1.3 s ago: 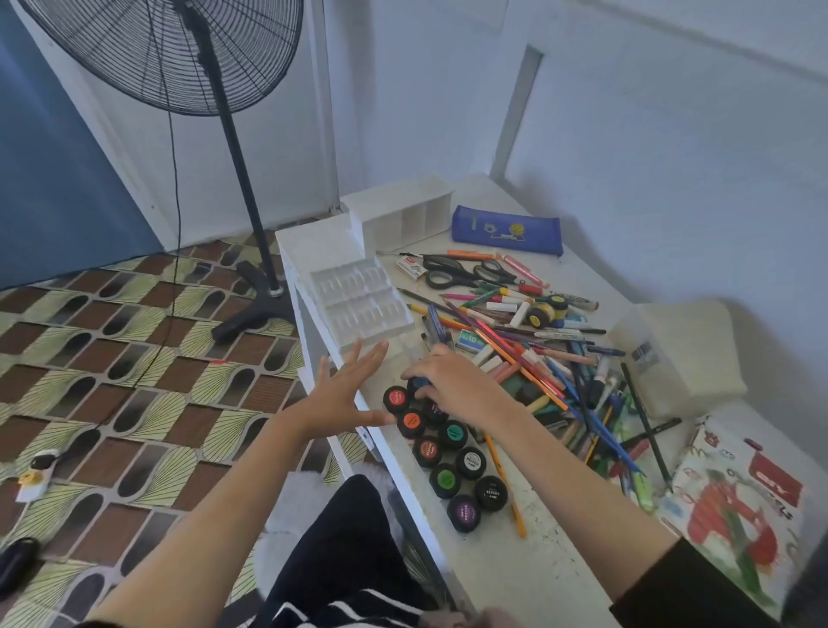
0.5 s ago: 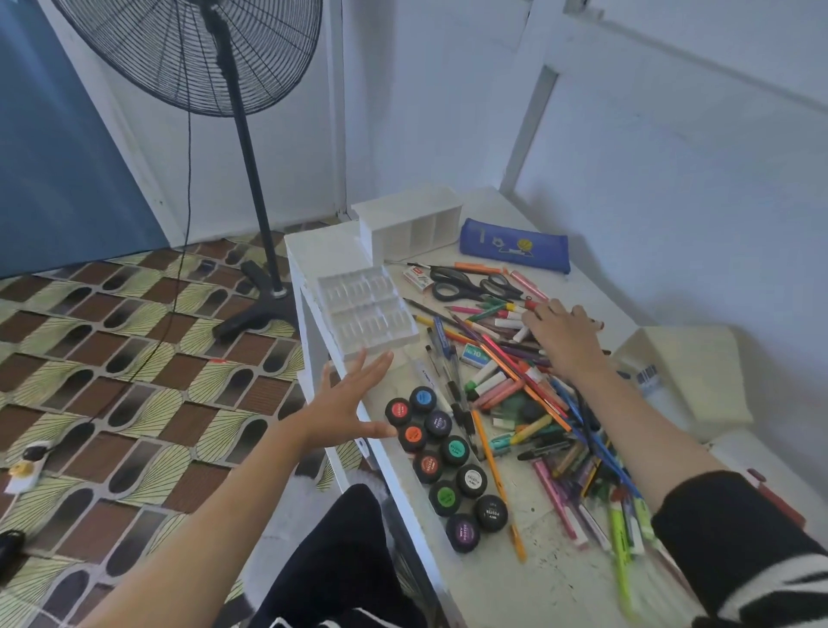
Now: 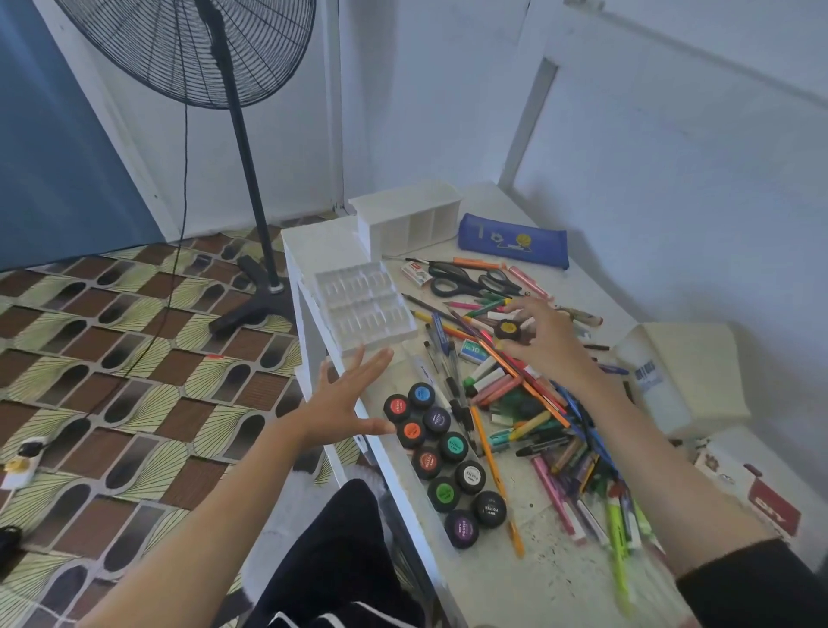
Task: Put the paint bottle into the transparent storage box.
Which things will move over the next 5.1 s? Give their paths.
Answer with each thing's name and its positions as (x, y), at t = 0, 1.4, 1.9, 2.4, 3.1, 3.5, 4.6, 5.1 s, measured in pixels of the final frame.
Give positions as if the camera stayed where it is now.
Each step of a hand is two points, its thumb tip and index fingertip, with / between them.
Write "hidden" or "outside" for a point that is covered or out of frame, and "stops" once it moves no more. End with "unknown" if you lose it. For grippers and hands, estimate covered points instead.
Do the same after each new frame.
paint bottle with golden yellow label: (510, 330) (383, 384) stops
paint bottle with lemon yellow label: hidden (555, 321) (423, 350) (408, 371) stops
left hand: (399, 427)/(394, 351) (397, 426)/(397, 356) (397, 426)/(398, 355) (397, 425)/(396, 354) (402, 432)/(403, 355) (396, 431)/(418, 357) (448, 549)/(504, 538) (545, 608)/(577, 619)
right hand: (498, 343)/(501, 310) (561, 332)/(552, 309) (408, 365)/(408, 342) (402, 381)/(405, 357) (431, 379)/(416, 375) (448, 385)/(432, 378) outside/(511, 620) outside

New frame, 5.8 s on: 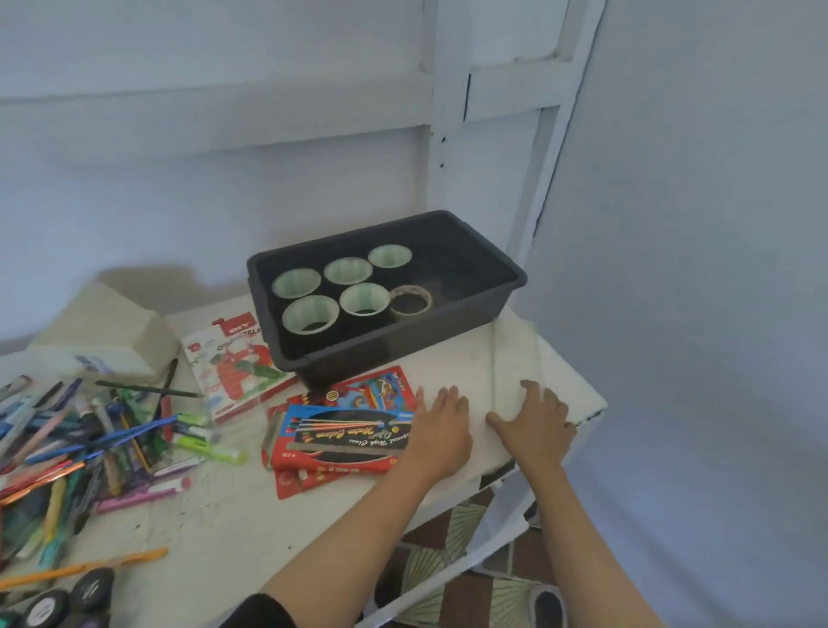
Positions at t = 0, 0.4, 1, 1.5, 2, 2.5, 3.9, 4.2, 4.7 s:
transparent box of paint bottles: (32, 611) (32, 611) (32, 611) (32, 611) (32, 611) (32, 611) (32, 611) outside (76, 583)
transparent box lid: (516, 366) (574, 360) (433, 364) (73, 551) outside outside outside outside (56, 592)
left hand: (460, 424)/(460, 387) (473, 416)/(464, 385) (354, 286)/(367, 285) outside outside outside outside outside outside
right hand: (486, 412)/(524, 382) (565, 394)/(588, 382) (474, 444)/(486, 372) (168, 597)/(167, 488) outside/(56, 570) outside/(76, 560) (85, 612)/(106, 602) outside outside/(41, 564)

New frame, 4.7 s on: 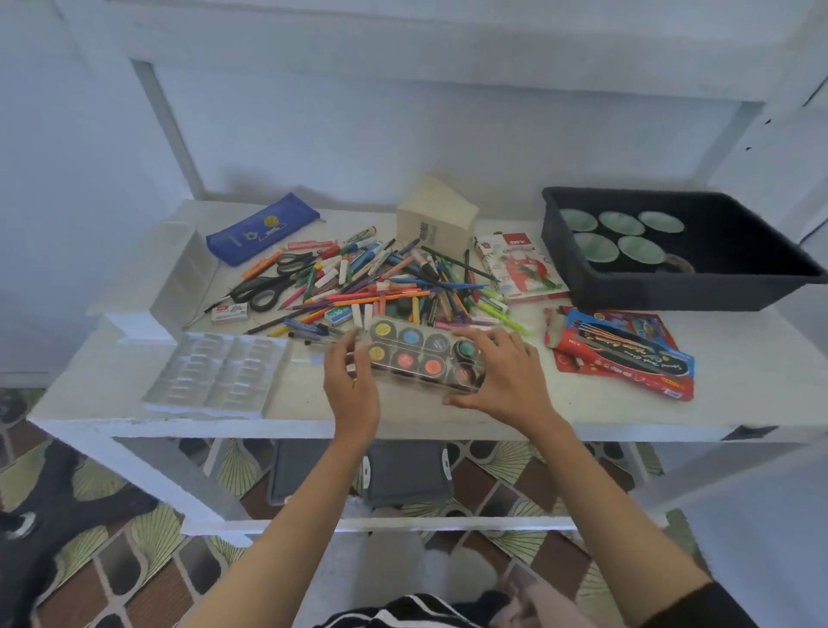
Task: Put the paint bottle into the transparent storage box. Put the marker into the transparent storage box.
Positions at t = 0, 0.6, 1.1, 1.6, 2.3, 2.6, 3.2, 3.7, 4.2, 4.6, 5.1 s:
paint bottle with blue label: (411, 337) (785, 348) (815, 337) (813, 334) (813, 334) hidden hidden hidden hidden hidden hidden
paint bottle with golden yellow label: (378, 354) (751, 328) (781, 319) (777, 316) (777, 316) hidden hidden hidden hidden hidden hidden
paint bottle with lemon yellow label: (383, 330) (769, 326) (799, 318) (796, 317) (796, 317) hidden hidden hidden hidden hidden hidden
transparent box of paint bottles: (436, 360) (779, 378) (798, 367) (784, 350) (784, 350) (784, 350) (784, 350) hidden hidden hidden hidden
transparent box lid: (436, 357) (777, 376) (796, 365) (786, 347) (786, 347) (786, 347) (786, 347) hidden hidden hidden hidden
clear ridged plastic tray: (497, 274) (497, 274) (497, 274) (497, 274) (497, 274) (497, 274) (482, 278) (378, 379) (398, 375) (390, 383) (390, 383)
light green crayon in white wrapper: hidden hidden hidden hidden hidden hidden hidden (361, 316) (361, 316) (356, 332) (348, 355)
left hand: (356, 342)/(361, 328) (676, 381)/(675, 361) (691, 374)/(674, 363) (678, 362)/(665, 352) (471, 351)/(472, 342) (392, 353)/(385, 337) (377, 349)/(373, 331) (312, 367)/(326, 347) (360, 401)/(347, 380) (362, 406)/(336, 361) (357, 412)/(337, 365)
right hand: (441, 399)/(457, 332) (771, 396)/outside (783, 371)/outside (777, 372)/(781, 357) (552, 337)/(544, 320) (503, 314)/(526, 289) (471, 304)/(489, 265) (425, 399)/(393, 368) (416, 359)/(406, 362) (377, 332)/(354, 326) (364, 301)/(343, 306)

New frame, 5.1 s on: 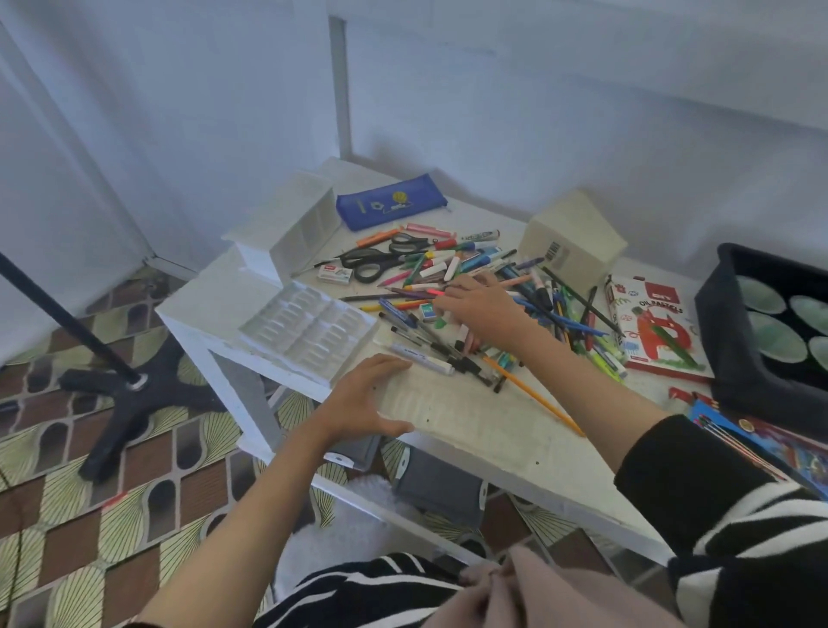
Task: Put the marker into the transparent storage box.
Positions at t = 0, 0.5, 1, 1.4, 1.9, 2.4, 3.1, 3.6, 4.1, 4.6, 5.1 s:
light green crayon in white wrapper: (426, 360) (409, 384) (401, 392) (409, 392) stops
dark green crayon in white wrapper: (463, 329) (463, 329) (463, 329) (463, 329) (465, 333) (434, 373) (419, 396) stops
red-orange crayon in white wrapper: hidden hidden hidden hidden hidden hidden hidden (489, 297) (486, 300) (443, 389) (431, 398)
right hand: (461, 308)/(438, 305) (418, 388)/(409, 373) (407, 415)/(406, 401) (437, 400)/(413, 383) (474, 328)/(457, 319) (439, 367)/(425, 358) (422, 400)/(424, 396) (484, 293)/(486, 292) (469, 295)/(470, 293) (439, 392)/(443, 387) (431, 418)/(431, 415)

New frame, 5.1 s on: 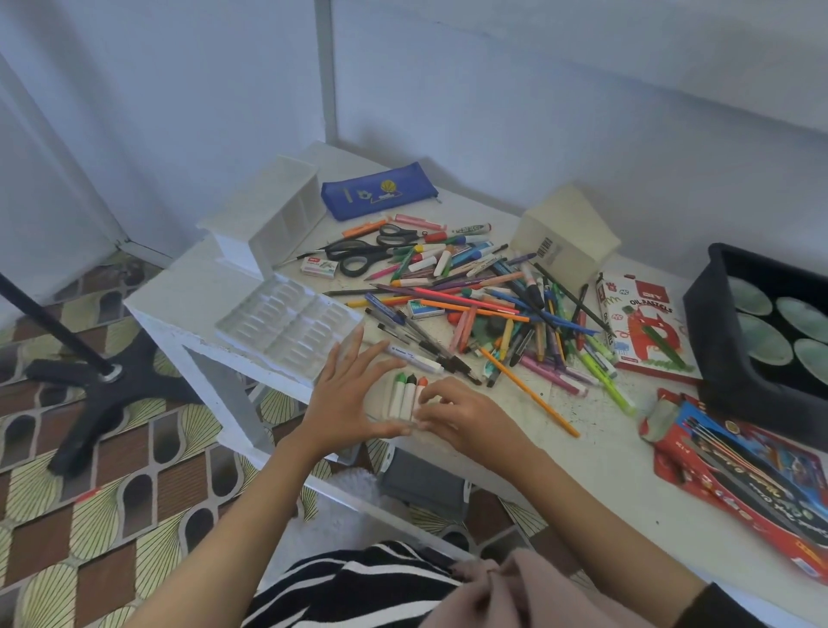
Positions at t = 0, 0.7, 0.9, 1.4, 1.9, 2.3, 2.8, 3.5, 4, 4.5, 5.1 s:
teal green crayon in white wrapper: hidden hidden (476, 285) (466, 342) (441, 393) (431, 400) stops
white crayon in white wrapper: hidden hidden hidden hidden hidden hidden hidden (486, 288) (472, 374) (452, 402) (443, 403)
right hand: (419, 420)/(419, 417) (477, 287)/(474, 278) (473, 286)/(471, 282) (455, 338)/(457, 334) (440, 396)/(441, 386) (431, 409)/(431, 398) (492, 309)/(488, 305) (493, 273)/(494, 272) (465, 380)/(462, 362) (448, 414)/(447, 409) (446, 399)/(440, 397)

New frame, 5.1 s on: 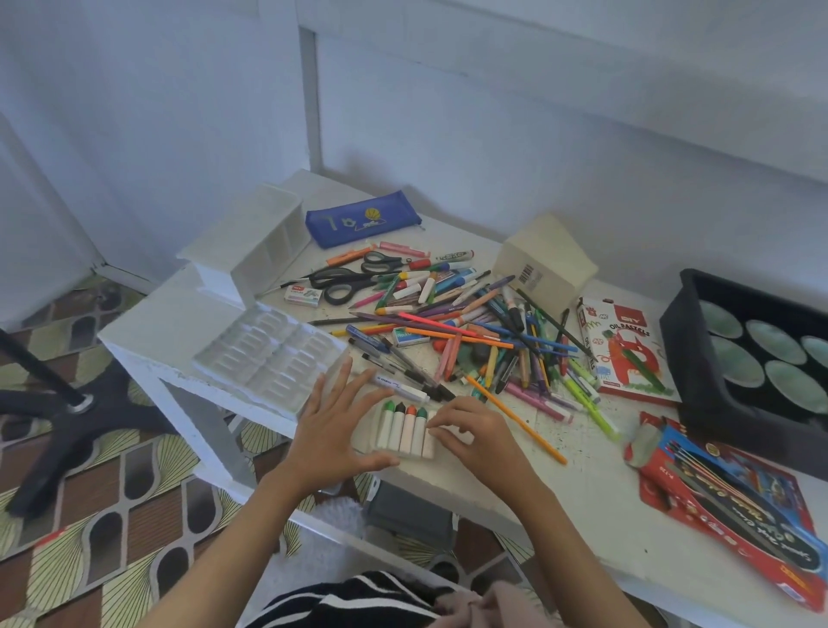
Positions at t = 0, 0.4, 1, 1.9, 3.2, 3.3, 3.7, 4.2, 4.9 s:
ochre crayon in white wrapper: hidden hidden (425, 289) (445, 433) stops
yellow crayon in white wrapper: hidden hidden hidden hidden (382, 304) (382, 306) (412, 311) (433, 318) (470, 416)
left hand: (401, 455)/(394, 387) (411, 450)/(400, 385) (413, 445)/(400, 381) (419, 450)/(398, 385) (405, 450)/(395, 383) (398, 454)/(395, 385) (413, 445)/(396, 383) (413, 447)/(396, 383) (419, 451)/(396, 383)
right hand: (432, 430)/(426, 428) (490, 340)/(485, 336) (438, 287)/(425, 287) (452, 427)/(443, 431) (389, 305)/(386, 309) (387, 307)/(387, 311) (409, 310)/(405, 300) (433, 314)/(430, 306) (462, 427)/(463, 417)

